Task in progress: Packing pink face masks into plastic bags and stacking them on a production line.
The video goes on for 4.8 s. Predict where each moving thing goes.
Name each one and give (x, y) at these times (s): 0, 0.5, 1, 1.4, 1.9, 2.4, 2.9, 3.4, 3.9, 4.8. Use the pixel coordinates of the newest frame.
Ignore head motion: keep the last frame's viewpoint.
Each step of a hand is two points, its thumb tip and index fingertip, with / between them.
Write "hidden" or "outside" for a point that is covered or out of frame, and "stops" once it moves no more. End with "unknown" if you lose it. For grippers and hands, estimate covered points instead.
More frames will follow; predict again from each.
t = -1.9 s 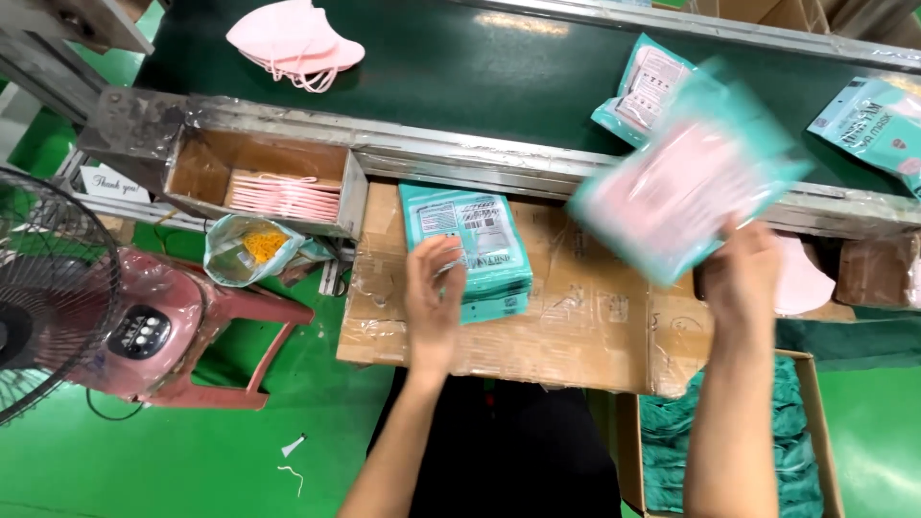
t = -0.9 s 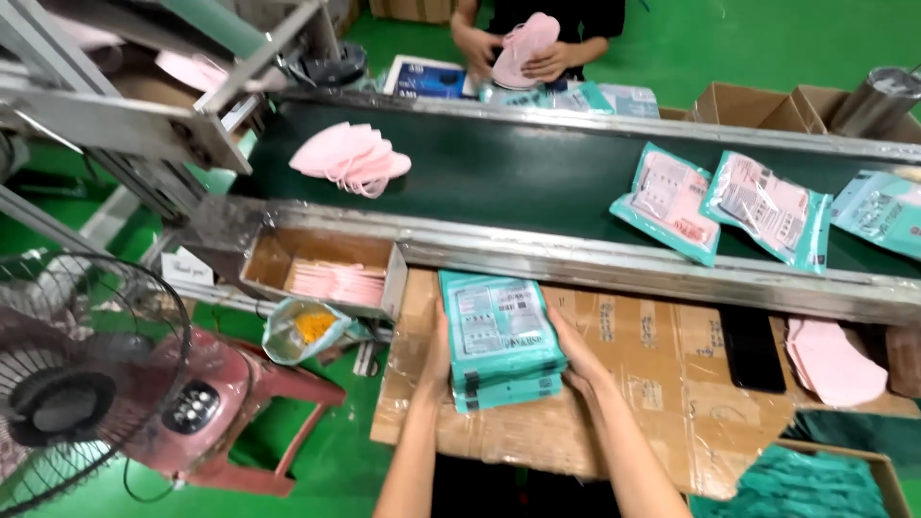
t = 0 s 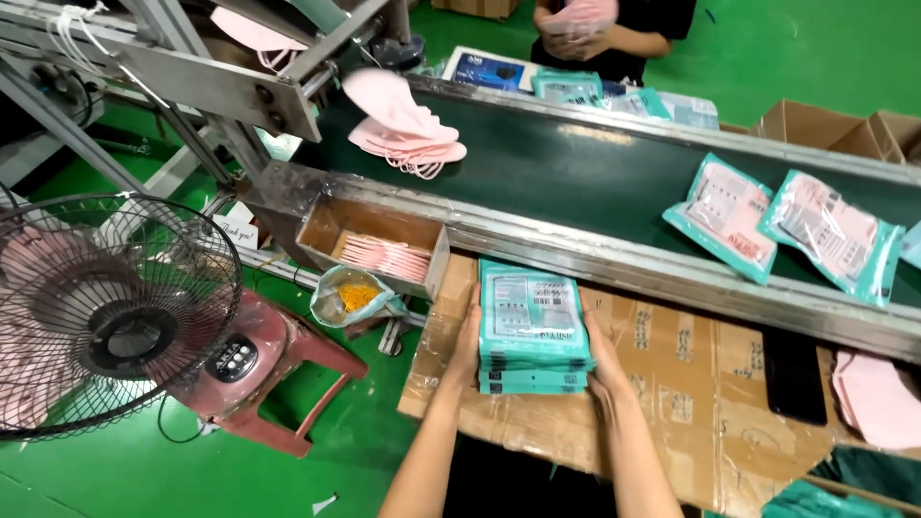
stack of pink face masks: (407, 138) (407, 138) (407, 138) (407, 138) (539, 150) (736, 387) (671, 402) (679, 402) (654, 368) (592, 360)
teal printed plastic bag: (531, 314) (531, 314) (531, 314) (531, 314) (531, 314) (531, 314) (531, 314) (531, 314) (525, 310) (569, 310)
left hand: (476, 303)/(482, 283) (482, 301)/(496, 282) (455, 309)/(466, 293) (455, 312)/(462, 299) (565, 189)/(571, 160) (696, 408)/(701, 337) (651, 438)/(647, 353) (636, 406)/(632, 353) (519, 357)/(528, 355) (581, 354)/(583, 348)
right hand: (587, 311)/(573, 294) (583, 305)/(569, 293) (636, 323)/(598, 303) (638, 328)/(600, 304) (643, 328)/(612, 309) (710, 394)/(728, 370) (656, 420)/(707, 368) (696, 424)/(692, 407) (679, 375)/(680, 349) (603, 353)/(617, 349)

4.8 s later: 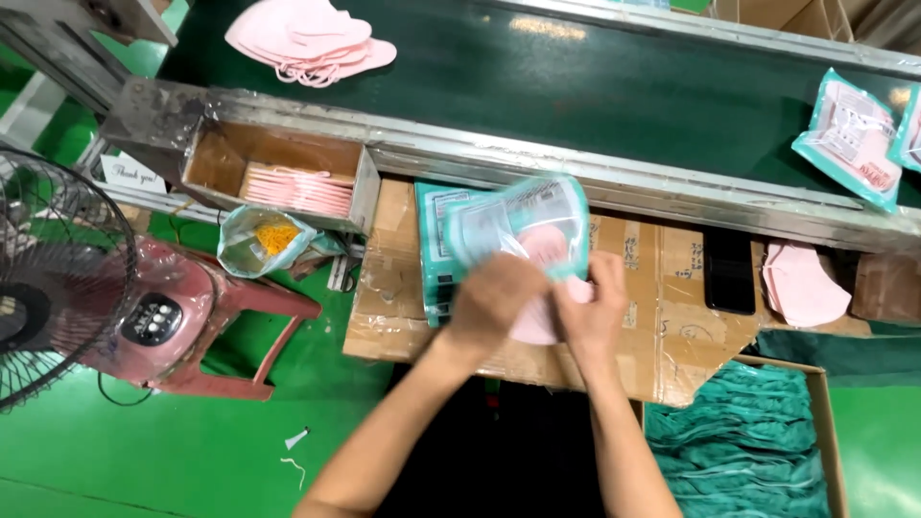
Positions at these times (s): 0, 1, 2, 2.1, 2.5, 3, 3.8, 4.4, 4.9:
stack of pink face masks: (544, 281) (541, 257) (570, 348) (565, 352) (555, 361) (563, 373) (552, 360) (710, 185) (752, 106)
teal printed plastic bag: (518, 233) (540, 255) (574, 338) (570, 344) (558, 350) (564, 367) (548, 355) (719, 183) (752, 106)
left hand: (532, 281)/(534, 275) (576, 358)/(574, 340) (520, 296)/(525, 295) (520, 298)/(526, 300) (532, 316)/(527, 310) (562, 355)/(552, 350) (543, 339)/(538, 333) (453, 277)/(441, 252) (399, 264)/(403, 255)
right hand: (556, 273)/(570, 267) (597, 294)/(585, 283) (654, 310)/(660, 305) (649, 309)/(652, 304) (601, 342)/(606, 341) (582, 363)/(587, 356) (585, 354)/(584, 344) (765, 233)/(732, 237) (563, 272)/(556, 266)

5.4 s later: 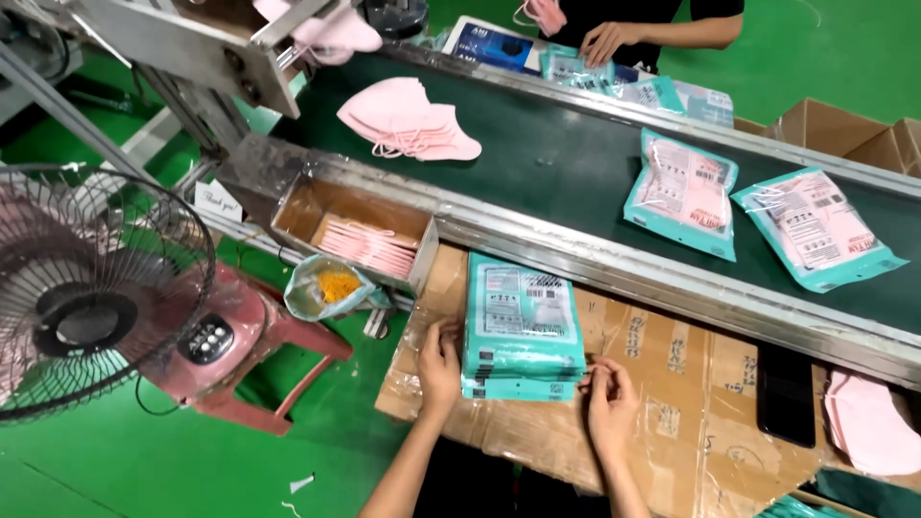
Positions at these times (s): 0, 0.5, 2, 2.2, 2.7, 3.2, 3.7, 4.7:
stack of pink face masks: (407, 122) (407, 122) (540, 155) (614, 204) (694, 424) (696, 420) (664, 405) (666, 406)
single pink face mask: hidden hidden hidden hidden hidden hidden (708, 425) (778, 467)
left hand: (446, 335)/(452, 321) (444, 334)/(452, 320) (575, 200)/(582, 150) (638, 238)/(650, 220) (674, 464)/(664, 358) (678, 462)/(677, 392) (681, 443)/(650, 385) (711, 476)/(697, 376)
right hand: (597, 370)/(592, 359) (595, 372)/(589, 362) (593, 371)/(586, 363) (677, 385)/(703, 366) (687, 453)/(750, 397) (679, 453)/(743, 397) (741, 426)/(736, 424) (836, 464)/(843, 463)

